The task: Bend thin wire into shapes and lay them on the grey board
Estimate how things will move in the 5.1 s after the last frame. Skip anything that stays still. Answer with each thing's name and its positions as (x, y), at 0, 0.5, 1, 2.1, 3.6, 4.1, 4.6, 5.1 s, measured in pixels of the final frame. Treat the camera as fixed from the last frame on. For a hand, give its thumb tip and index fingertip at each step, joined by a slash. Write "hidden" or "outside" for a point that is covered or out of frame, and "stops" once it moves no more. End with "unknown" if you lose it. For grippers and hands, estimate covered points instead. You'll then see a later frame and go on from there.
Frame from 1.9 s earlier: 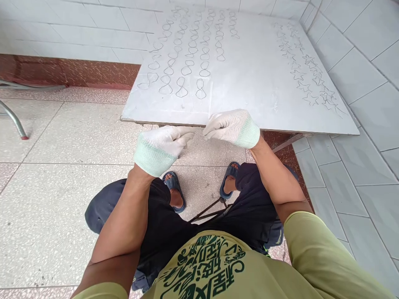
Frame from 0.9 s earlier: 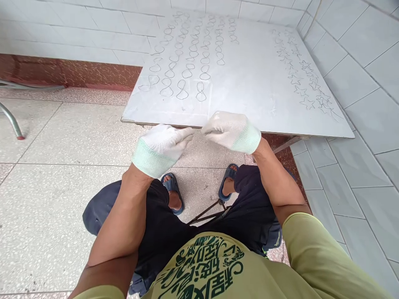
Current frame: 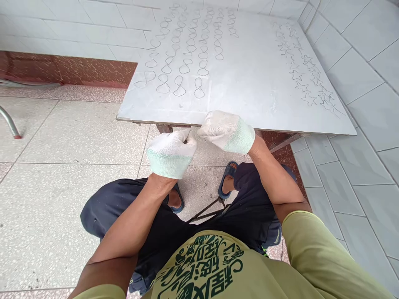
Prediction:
left hand: (187, 133)/(190, 151) (192, 129)/(197, 137) (188, 129)/(196, 139) (190, 126)/(195, 127) unknown

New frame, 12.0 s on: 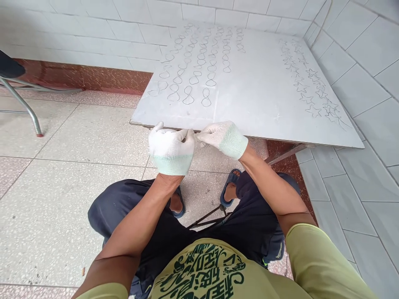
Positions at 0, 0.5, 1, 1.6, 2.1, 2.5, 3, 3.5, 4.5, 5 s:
thin metal wire: (196, 135) (196, 132) (203, 134) (205, 141) (204, 138) (201, 137) (200, 135) (200, 131) stops
left hand: (188, 128)/(192, 141) (189, 130)/(193, 131) (196, 135)/(200, 142) (196, 143)/(195, 153) (194, 141)/(193, 153) (193, 137)/(193, 151) (193, 133)/(193, 147) (195, 132)/(200, 134) (195, 136)/(199, 130) (197, 138)/(201, 130)
right hand: (196, 136)/(201, 146) (197, 131)/(199, 140) (203, 138)/(208, 145) (208, 147)/(213, 149) (206, 143)/(211, 146) (202, 140)/(206, 146) (200, 135)/(205, 144) (199, 132)/(205, 142) (198, 126)/(204, 139) (200, 128)/(204, 138)

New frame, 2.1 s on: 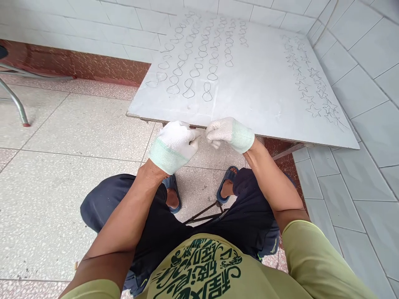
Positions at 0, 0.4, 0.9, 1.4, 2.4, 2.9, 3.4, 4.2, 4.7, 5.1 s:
thin metal wire: (204, 134) (201, 133) (200, 130) (200, 126) stops
left hand: (193, 137)/(192, 149) (193, 133)/(192, 146) (193, 128)/(192, 143) (195, 128)/(199, 129) (194, 131)/(199, 126) (196, 134)/(200, 126) (198, 135)/(205, 132) (189, 131)/(196, 135) (194, 130)/(200, 133) (193, 132)/(198, 143)
right hand: (206, 139)/(211, 142) (202, 136)/(206, 142) (200, 130)/(205, 139) (199, 127)/(205, 138) (199, 122)/(204, 135) (200, 123)/(204, 134) (198, 124)/(202, 135) (197, 123)/(198, 130) (198, 122)/(200, 130) (200, 123)/(202, 129)

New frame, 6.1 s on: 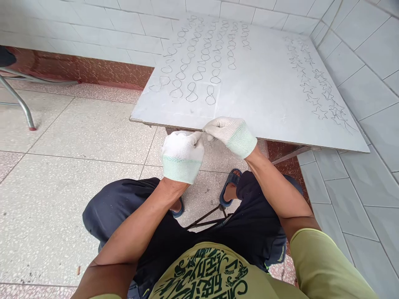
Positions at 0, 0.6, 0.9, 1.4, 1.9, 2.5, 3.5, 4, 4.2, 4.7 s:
thin metal wire: (203, 132) (206, 133) (208, 137) (208, 129) (207, 132) (186, 143) (193, 141) (191, 130) (185, 128) (190, 130)
left hand: (194, 137)/(200, 144) (199, 136)/(203, 145) (200, 144)/(202, 154) (197, 129)/(197, 143) (195, 130)/(197, 120) (189, 146)/(173, 161) unknown
right hand: (203, 129)/(206, 139) (204, 132)/(209, 140) (204, 138)/(211, 144) (207, 126)/(212, 132) (206, 131)/(214, 141) (179, 143)/(199, 157) (183, 136)/(195, 147) (186, 113)/(198, 134) (184, 126)/(189, 135) (192, 128)/(189, 137)

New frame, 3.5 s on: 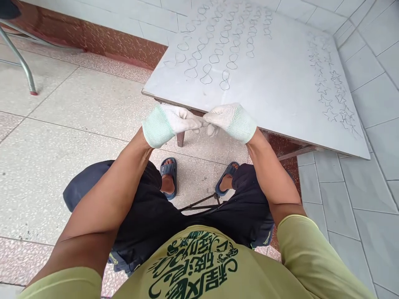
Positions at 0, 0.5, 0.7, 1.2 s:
thin metal wire: (203, 121) (201, 111) (196, 108) (200, 112)
right hand: (194, 114)/(204, 128) (201, 91)/(208, 116) (195, 106)/(198, 116) (202, 110)/(197, 119)

